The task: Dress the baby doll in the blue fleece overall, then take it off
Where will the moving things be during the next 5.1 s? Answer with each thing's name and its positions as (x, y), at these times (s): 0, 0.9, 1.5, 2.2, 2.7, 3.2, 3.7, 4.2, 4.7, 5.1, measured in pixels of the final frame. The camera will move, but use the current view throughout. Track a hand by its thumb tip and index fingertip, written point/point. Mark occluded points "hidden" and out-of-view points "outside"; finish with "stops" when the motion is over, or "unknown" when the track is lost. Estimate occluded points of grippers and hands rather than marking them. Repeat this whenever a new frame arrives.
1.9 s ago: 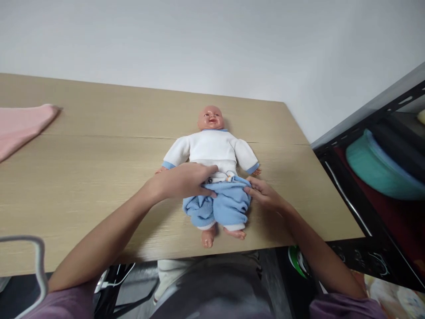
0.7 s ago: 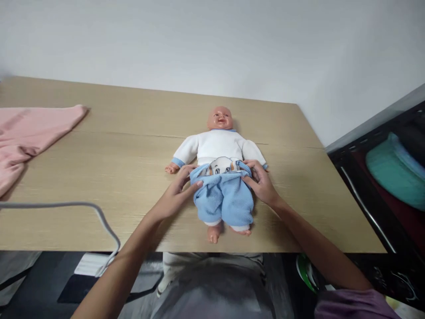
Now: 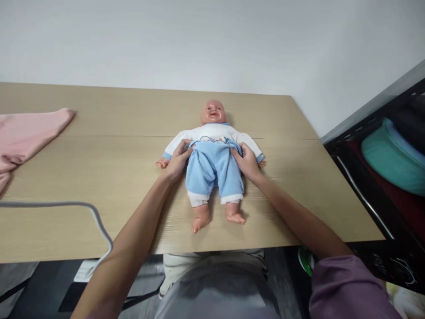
baby doll in white top: (214, 152) (213, 157) (214, 157) (216, 158) (213, 158) (217, 162) (215, 160) (212, 162) stops
left hand: (198, 148)/(194, 146) (192, 147)/(190, 150) (192, 155)/(192, 155) (191, 148)/(191, 152) (179, 140)/(182, 148) (185, 145)/(185, 147) (185, 156)/(183, 153) (169, 140)/(173, 147) (181, 136)/(180, 143) (189, 128)/(187, 137)
right hand: (231, 147)/(235, 153) (235, 148)/(238, 156) (236, 155)/(238, 160) (243, 148)/(244, 150) (222, 133)/(221, 125) (179, 148)/(170, 151) (195, 136)/(180, 129) (190, 143)/(196, 143) (196, 136)/(204, 134) (200, 130)/(211, 132)

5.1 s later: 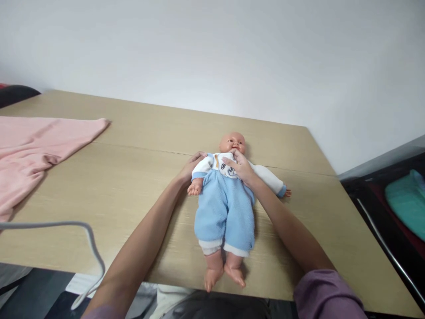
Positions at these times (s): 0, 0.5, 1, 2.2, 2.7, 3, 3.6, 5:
right hand: (221, 158)/(229, 159) (229, 154)/(235, 155) (230, 155)/(237, 156) (242, 165)/(243, 166) (269, 193)/(272, 176) (275, 187)/(283, 174) (256, 185)/(255, 171) (262, 172)/(258, 176)

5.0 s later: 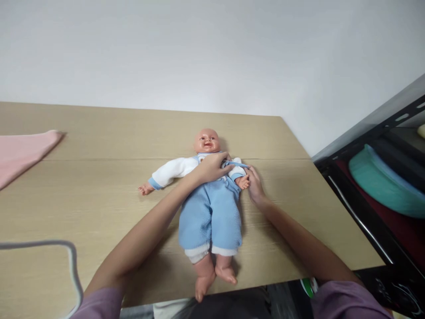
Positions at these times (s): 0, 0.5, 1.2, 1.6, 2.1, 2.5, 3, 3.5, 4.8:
left hand: (234, 166)/(229, 165) (226, 158)/(226, 156) (221, 162)/(227, 157) (236, 165)/(234, 161) (235, 179)/(237, 171) (223, 197)/(223, 185) (197, 290)/(184, 255) (212, 294)/(207, 258) (241, 167)/(241, 157)

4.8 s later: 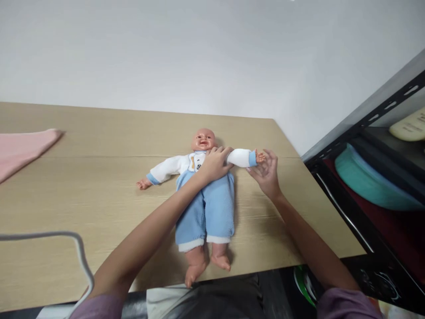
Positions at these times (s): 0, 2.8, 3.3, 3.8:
baby doll in white top: (207, 183) hidden hidden (181, 171)
blue fleece overall: (207, 199) hidden (159, 195) (176, 194)
right hand: (246, 171)/(258, 152) (193, 185)/(194, 185) (200, 178)/(198, 173) (222, 193)/(219, 190)

